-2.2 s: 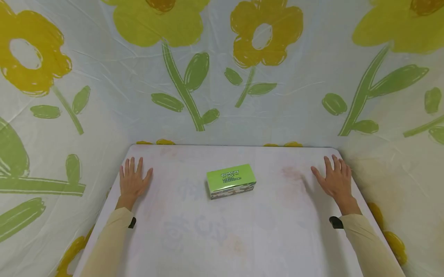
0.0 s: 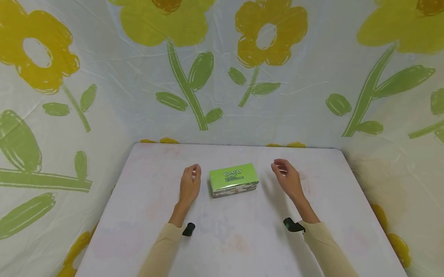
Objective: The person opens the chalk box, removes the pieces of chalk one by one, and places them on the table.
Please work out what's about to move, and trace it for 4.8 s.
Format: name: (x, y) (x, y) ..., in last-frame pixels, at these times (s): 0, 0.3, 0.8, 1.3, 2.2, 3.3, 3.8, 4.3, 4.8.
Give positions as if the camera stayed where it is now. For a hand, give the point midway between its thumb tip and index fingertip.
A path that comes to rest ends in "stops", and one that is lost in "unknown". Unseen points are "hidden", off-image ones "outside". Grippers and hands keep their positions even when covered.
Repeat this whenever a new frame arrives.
left hand: (206, 167) (212, 169) (217, 173) (219, 175) (226, 179) stops
right hand: (281, 163) (272, 164) (263, 167) (260, 171) (260, 179) (251, 181) stops

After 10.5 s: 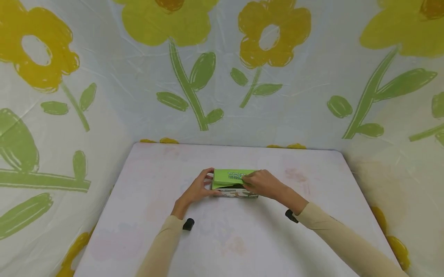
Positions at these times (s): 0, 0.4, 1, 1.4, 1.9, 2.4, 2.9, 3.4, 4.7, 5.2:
right hand: (253, 186) (253, 187) (260, 184) (264, 184) (264, 183) (262, 182) (257, 182) (257, 179) (269, 170) (270, 160)

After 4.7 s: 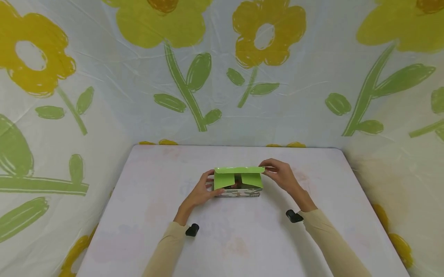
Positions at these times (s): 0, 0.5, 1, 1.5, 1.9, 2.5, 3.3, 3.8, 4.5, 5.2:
right hand: (267, 169) (269, 160) (266, 157) (266, 159) (263, 163) (264, 166) (263, 167) (265, 163) (261, 181) (265, 184)

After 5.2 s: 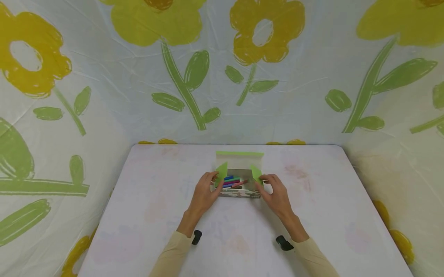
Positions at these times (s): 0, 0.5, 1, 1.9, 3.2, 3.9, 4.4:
green chalk box: (238, 181) (238, 181) (233, 179) (226, 178) stops
left hand: (229, 178) (217, 177) (208, 176) (198, 182) (207, 176) stops
right hand: (265, 182) (276, 180) (275, 181) (266, 183) (270, 177) (261, 173) (240, 174)

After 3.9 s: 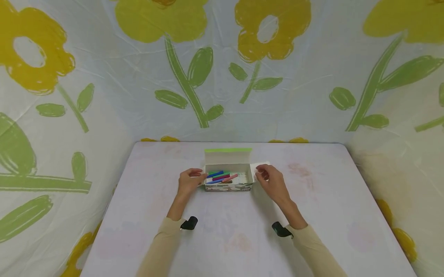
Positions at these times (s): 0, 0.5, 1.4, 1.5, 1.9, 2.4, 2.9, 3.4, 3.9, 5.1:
pink chalk stick: (230, 178) (230, 178) hidden hidden hidden (228, 169) (238, 165) (259, 160) (284, 165) (282, 183)
right hand: (264, 172) (243, 172) (232, 179) (232, 179) (232, 180) (232, 169) (246, 162) (267, 155) (292, 161) (289, 174)

